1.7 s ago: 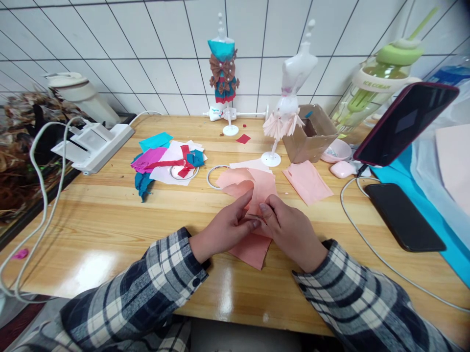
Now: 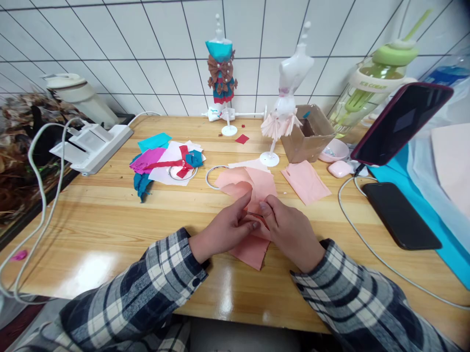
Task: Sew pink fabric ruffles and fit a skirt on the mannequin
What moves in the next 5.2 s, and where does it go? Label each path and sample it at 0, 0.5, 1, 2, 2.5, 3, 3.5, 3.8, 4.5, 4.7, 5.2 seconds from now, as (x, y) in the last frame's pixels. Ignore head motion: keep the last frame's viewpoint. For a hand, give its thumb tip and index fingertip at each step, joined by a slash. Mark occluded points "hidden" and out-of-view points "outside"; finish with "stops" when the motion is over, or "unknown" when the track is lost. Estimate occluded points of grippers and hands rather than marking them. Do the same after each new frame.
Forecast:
pink fabric sheet: (252, 237) (254, 228) (248, 222) (233, 204) (231, 202) (236, 180) (251, 184) (257, 177) (267, 167) (283, 175) (287, 170)
black thread snips: (257, 215) (296, 198) (303, 194) (318, 185) stops
left hand: (262, 225)/(260, 195) (256, 216)/(253, 195) (250, 209)/(249, 208) (227, 214)/(225, 222) (213, 206)/(210, 210) (226, 163)/(210, 122) (232, 171)/(228, 168) (224, 161)/(231, 170) (265, 191)/(273, 166) (283, 208)/(282, 157) (285, 207)/(289, 192)
right hand: (261, 206)/(264, 214) (297, 186)/(295, 200) (292, 200)/(281, 189) (256, 210)/(241, 222) (260, 216)/(246, 217) (263, 169)/(261, 162) (281, 160)/(278, 160) (288, 144)/(283, 149) (320, 117)/(313, 125) (334, 109)/(323, 119) (347, 100)/(334, 115)

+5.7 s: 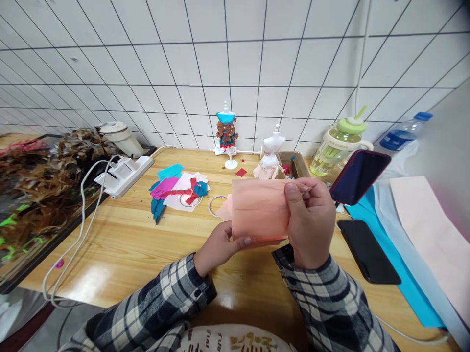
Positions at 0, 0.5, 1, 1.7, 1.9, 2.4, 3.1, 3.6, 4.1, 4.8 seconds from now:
pink fabric sheet: (260, 210) (260, 212) (236, 267) (229, 250) (229, 248) (230, 245) (232, 248) (232, 249) (237, 254) (244, 242)
left hand: (256, 242)/(261, 229) (253, 244)/(256, 230) (232, 238)/(240, 228) (223, 232)/(230, 224) (225, 228)/(230, 220) (226, 227)/(230, 218) (223, 236)/(232, 229) (223, 234)/(231, 227) (225, 243)/(239, 239) unknown
right hand: (290, 185)/(289, 187) (296, 186)/(296, 188) (360, 270)/(277, 239) (268, 222)/(258, 239) (255, 231)/(248, 236) (249, 234)/(244, 234) (260, 225)/(252, 231) (247, 241)/(246, 235) (265, 224)/(243, 231) (263, 214)/(263, 218)

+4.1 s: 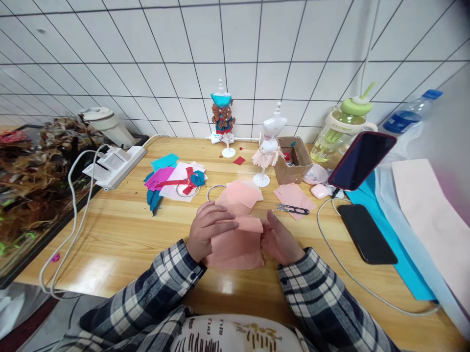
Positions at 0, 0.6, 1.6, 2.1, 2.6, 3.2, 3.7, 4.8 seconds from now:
pink fabric sheet: (237, 242) (244, 229) (248, 229) (249, 230) (243, 239) (242, 237) (229, 229) (235, 232)
black thread snips: (293, 209) (293, 209) (293, 209) (293, 209) (293, 209) (293, 209) (286, 207) (278, 218)
right hand: (265, 211)/(243, 218) (262, 201)/(262, 205) (268, 195)/(265, 199) (263, 201)/(259, 201) (253, 216)/(251, 219) (251, 224)/(248, 216) (284, 208)/(283, 202) (273, 217)/(269, 221)

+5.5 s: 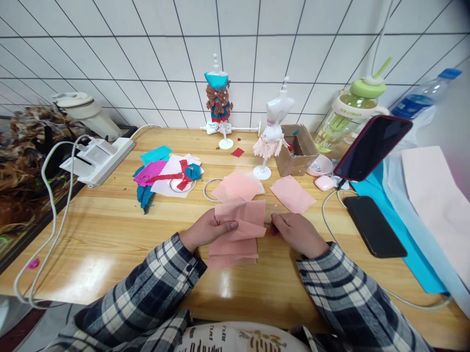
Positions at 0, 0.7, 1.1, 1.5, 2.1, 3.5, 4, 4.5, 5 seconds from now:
left hand: (239, 224)/(244, 210) (239, 223)/(244, 205) (240, 224)/(246, 207) (240, 224)/(245, 212) (241, 226)/(247, 214) (242, 228)/(248, 216) (243, 228)/(248, 218) stops

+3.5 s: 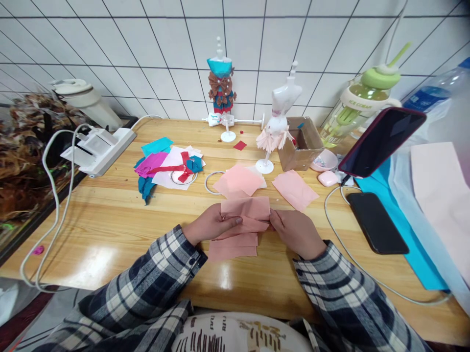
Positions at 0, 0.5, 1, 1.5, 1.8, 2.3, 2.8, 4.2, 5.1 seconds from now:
pink fabric sheet: (242, 226) (242, 226) (242, 226) (242, 227) (242, 227) (242, 228) (243, 226) (232, 213) (244, 218)
black thread snips: (267, 221) (267, 221) (266, 221) (267, 220) (266, 220) (266, 221) hidden (318, 182) (267, 223)
left hand: (243, 221)/(250, 209) (244, 221)/(250, 211) (244, 221)/(249, 213) (244, 222)/(250, 214) (244, 223)/(251, 214) (244, 224)/(253, 215) (244, 220)/(249, 211) (237, 216)/(241, 192) (248, 236)/(251, 234)
right hand: (269, 212)/(272, 226) (269, 212)/(272, 226) (267, 211)/(272, 225) (270, 211)/(274, 224) (269, 211)/(272, 225) (268, 212)/(271, 225) (268, 209)/(268, 222) (304, 182)/(309, 177) (270, 210)/(274, 223)

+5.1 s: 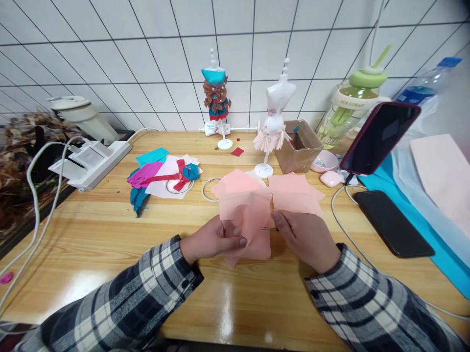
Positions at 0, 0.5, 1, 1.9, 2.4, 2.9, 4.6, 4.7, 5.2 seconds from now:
left hand: (252, 244)/(255, 242) (251, 246)/(258, 237) (254, 244)/(261, 231) (254, 231)/(249, 233) (253, 229)/(227, 242) (253, 229)/(229, 241) (257, 233)/(233, 242) (257, 232)/(233, 239) (262, 237)/(255, 236)

